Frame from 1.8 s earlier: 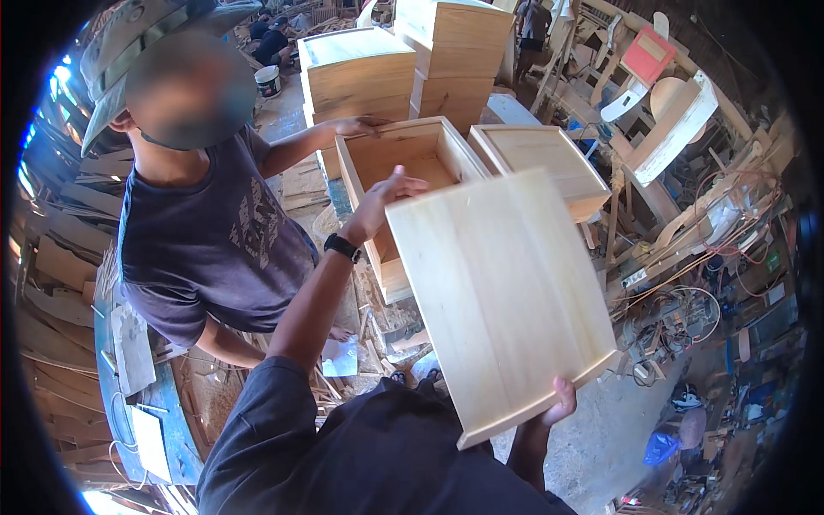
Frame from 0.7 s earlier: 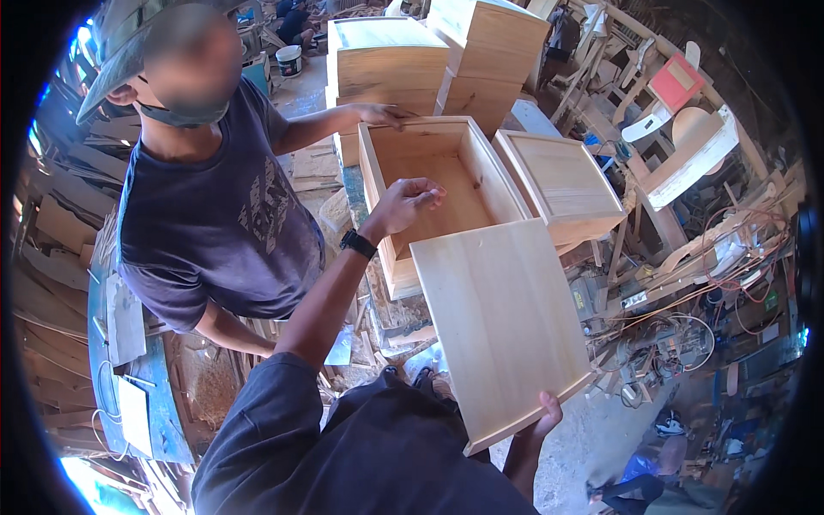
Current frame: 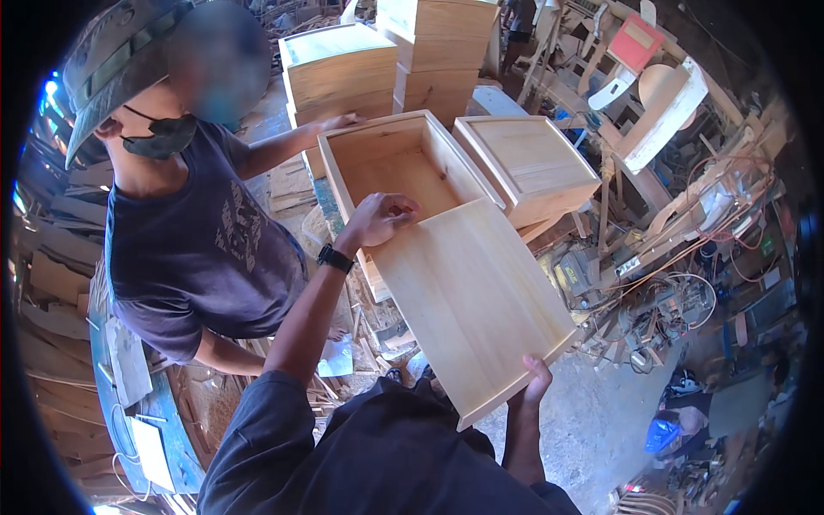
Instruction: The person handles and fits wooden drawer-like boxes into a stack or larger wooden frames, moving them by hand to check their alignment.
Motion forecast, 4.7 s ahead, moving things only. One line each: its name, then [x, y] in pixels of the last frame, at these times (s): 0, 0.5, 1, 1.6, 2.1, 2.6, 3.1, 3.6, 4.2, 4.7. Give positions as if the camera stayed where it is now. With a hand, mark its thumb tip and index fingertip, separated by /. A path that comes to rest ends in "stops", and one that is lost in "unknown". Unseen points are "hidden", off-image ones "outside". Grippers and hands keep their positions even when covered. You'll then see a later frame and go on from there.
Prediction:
wooden sliding lid panel: [474, 303] [461, 284] [436, 243] [403, 188] [409, 185] [407, 180] [409, 180] [406, 190] [415, 184] [410, 182]
left hand: [409, 215]/[413, 209] [381, 192]/[380, 172] [348, 191]/[329, 178] [349, 200]/[337, 191] [376, 156]/[362, 133] [385, 135]/[375, 124] [389, 133]/[382, 129] [383, 139]/[371, 132] [395, 120]/[382, 121] [375, 137]/[353, 132]
right hand: [529, 360]/[522, 340] [513, 339]/[506, 323] [507, 295]/[525, 291] [420, 214]/[425, 211] [415, 218]/[423, 205] [413, 225]/[419, 211] [419, 227]/[419, 214] [424, 235]/[419, 229] [435, 238]/[427, 228] [429, 222]/[422, 215]

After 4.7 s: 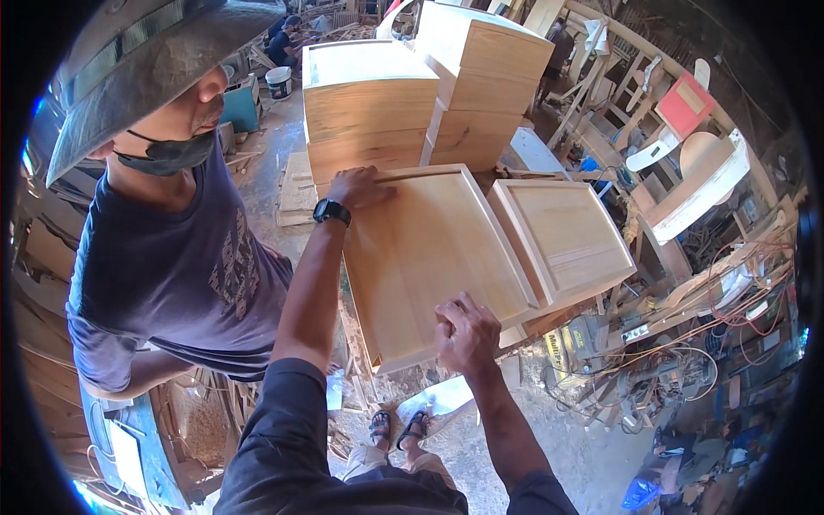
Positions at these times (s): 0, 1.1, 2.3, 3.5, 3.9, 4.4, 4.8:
left hand: [396, 194]/[372, 179] [390, 193]/[374, 180] [384, 169]/[382, 171] [410, 179]/[411, 167] [406, 181]/[415, 171] [413, 180]/[403, 167] [407, 181]/[408, 176]
right hand: [447, 322]/[441, 312] [438, 198]/[442, 187] [424, 193]/[425, 185] [432, 316]/[436, 307] [434, 317]/[435, 310] [433, 321]/[433, 315] [433, 314]/[427, 297]

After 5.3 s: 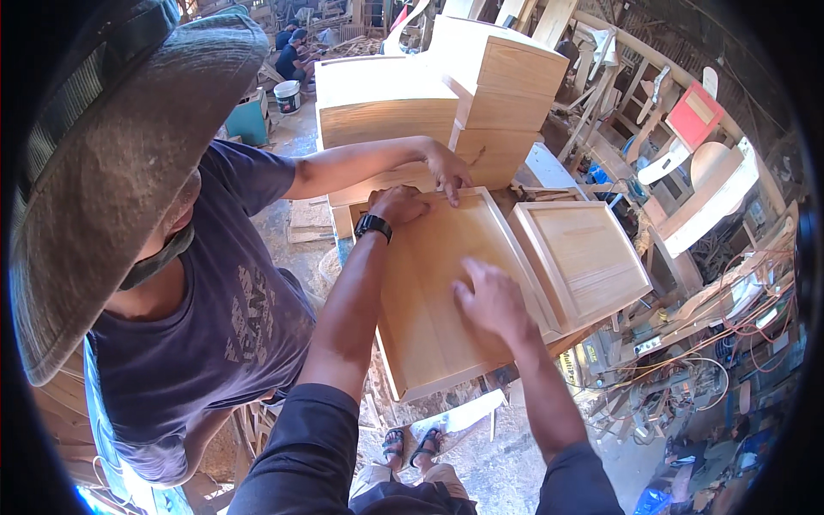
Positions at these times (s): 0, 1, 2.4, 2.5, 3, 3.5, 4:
wooden sliding lid panel: [451, 286] [460, 281] [455, 280] [458, 282] [460, 299] [459, 298] [451, 304]
right hand: [459, 285]/[467, 265] [439, 371]/[454, 345] [451, 380]/[467, 339] [453, 380]/[472, 351] [447, 406]/[473, 366] [434, 407]/[459, 352] [430, 407]/[454, 352]

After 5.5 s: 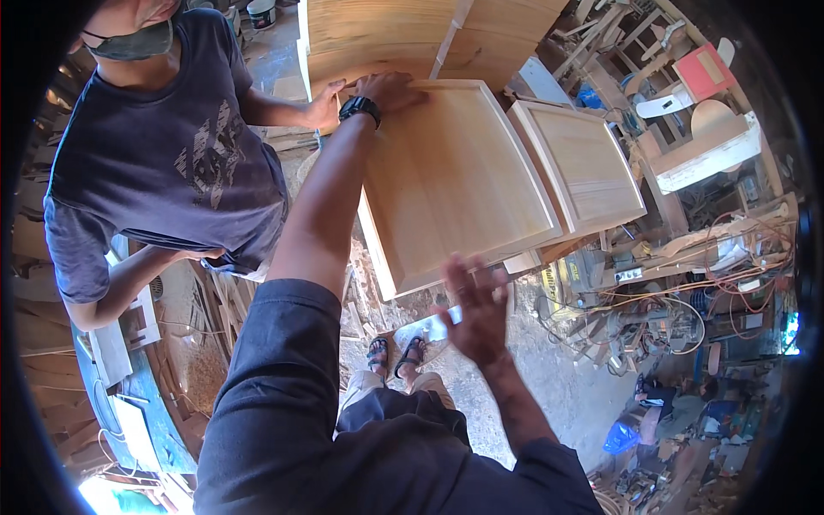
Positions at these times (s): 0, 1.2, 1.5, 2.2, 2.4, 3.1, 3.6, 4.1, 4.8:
wooden sliding lid panel: [451, 178] [455, 167] [458, 163] [470, 154] [479, 153] [478, 154] stops
left hand: [433, 100]/[413, 81] [411, 80]/[406, 72] [421, 248]/[417, 189] [418, 285]/[420, 221] [420, 278]/[423, 217] [389, 107]/[372, 110] [371, 104]/[347, 97] [394, 162]/[364, 127] [400, 283]/[399, 225]
right hand: [434, 306]/[450, 262] [482, 267]/[515, 240] [524, 249]/[551, 227] [544, 229]/[562, 201] [535, 236]/[556, 215] [446, 206]/[444, 211] [487, 241]/[502, 231] [558, 241]/[576, 230] [555, 224]/[550, 200]

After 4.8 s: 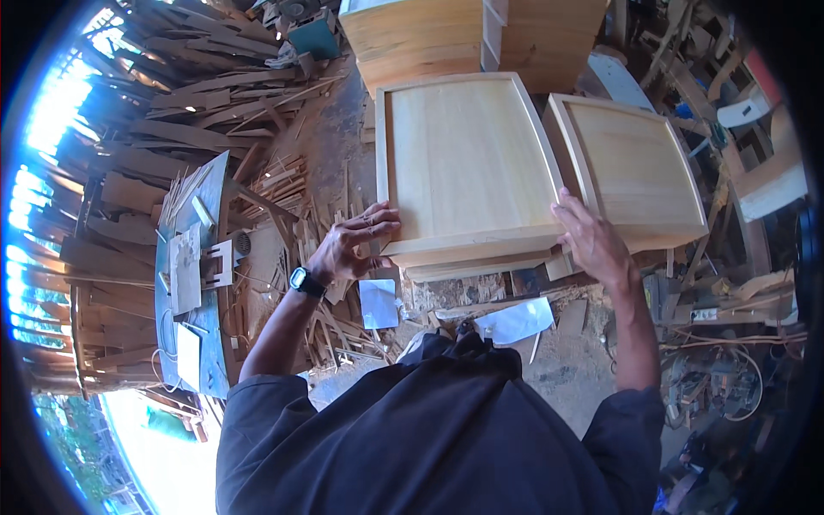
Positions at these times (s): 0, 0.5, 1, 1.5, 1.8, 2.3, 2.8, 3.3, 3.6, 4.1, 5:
wooden sliding lid panel: [467, 161] [466, 157] [479, 205] [480, 247] [476, 246] [475, 262] [472, 181] [468, 169] [473, 175] [470, 171] [473, 158]
left hand: [388, 270]/[393, 223] [391, 264]/[390, 220] [384, 280]/[390, 215] [424, 150]/[418, 148] [434, 150]/[420, 155] [434, 97]/[420, 87] [425, 80]/[424, 89] [438, 97]/[432, 93] [472, 97]/[457, 98] [468, 97]/[451, 97] [435, 93]/[434, 80]
right hand: [563, 234]/[556, 207] [497, 248]/[509, 225] [484, 298]/[507, 280] [501, 352]/[537, 337] [506, 329]/[521, 310] [501, 348]/[510, 328] [510, 243]/[521, 257] [430, 269]/[471, 238] [437, 274]/[467, 243] [431, 266]/[465, 242] [528, 271]/[531, 274]

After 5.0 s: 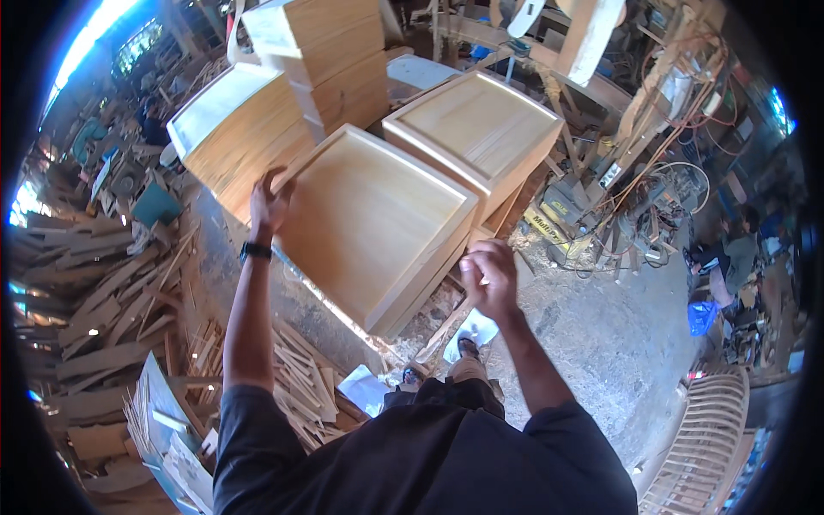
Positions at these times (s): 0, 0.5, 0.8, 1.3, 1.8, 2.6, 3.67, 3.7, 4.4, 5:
wooden box with closed lid: [474, 135] [469, 143] [461, 153] [472, 147] [473, 152] [471, 148] [476, 146] [478, 145] [474, 143] [488, 136]
left hand: [294, 183]/[286, 172] [429, 160]/[403, 150] [412, 162]/[387, 137] [401, 123]/[395, 97] [397, 116]/[393, 118] [394, 107]/[386, 112] [399, 130]/[393, 120] [400, 126]/[393, 120] [403, 123]/[392, 123] [324, 174]/[309, 173]
right hand: [467, 259]/[470, 260] [551, 115]/[553, 110] [531, 121]/[532, 125] [548, 166]/[552, 169] [546, 172]/[543, 148] [546, 167]/[538, 135] [557, 162]/[542, 154] [561, 162]/[545, 155] [554, 162]/[539, 156] [498, 237]/[489, 215]

